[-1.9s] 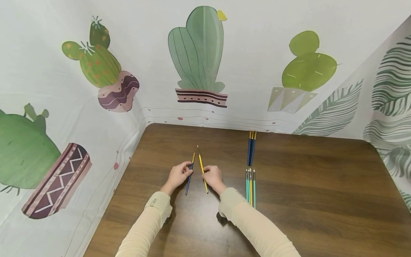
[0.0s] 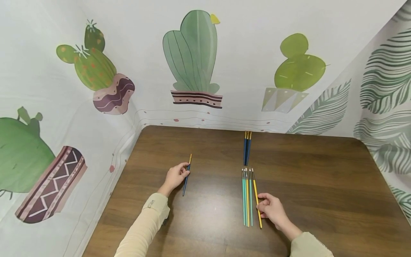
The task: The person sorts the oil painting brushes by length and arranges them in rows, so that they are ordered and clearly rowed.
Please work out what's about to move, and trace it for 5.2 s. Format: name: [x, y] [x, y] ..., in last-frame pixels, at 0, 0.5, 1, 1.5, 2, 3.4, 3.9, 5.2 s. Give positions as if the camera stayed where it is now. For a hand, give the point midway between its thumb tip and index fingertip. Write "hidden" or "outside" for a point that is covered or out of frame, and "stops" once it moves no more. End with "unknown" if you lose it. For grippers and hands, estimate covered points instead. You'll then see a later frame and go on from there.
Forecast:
left hand: [190, 169] [190, 169] [190, 169] [190, 169] [189, 168] [189, 172] [189, 172] [188, 177]
right hand: [259, 202] [256, 203] [256, 202] [255, 201] [256, 202] [257, 190] [252, 155] [248, 152]

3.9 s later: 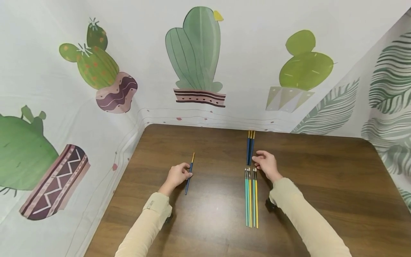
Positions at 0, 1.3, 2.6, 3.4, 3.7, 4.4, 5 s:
short dark blue paintbrush: [190, 173] [191, 173] [217, 148] [238, 150] [241, 149] [244, 148] [245, 147]
left hand: [191, 171] [190, 176] [218, 151] [239, 151] [242, 150] [245, 148] [248, 148]

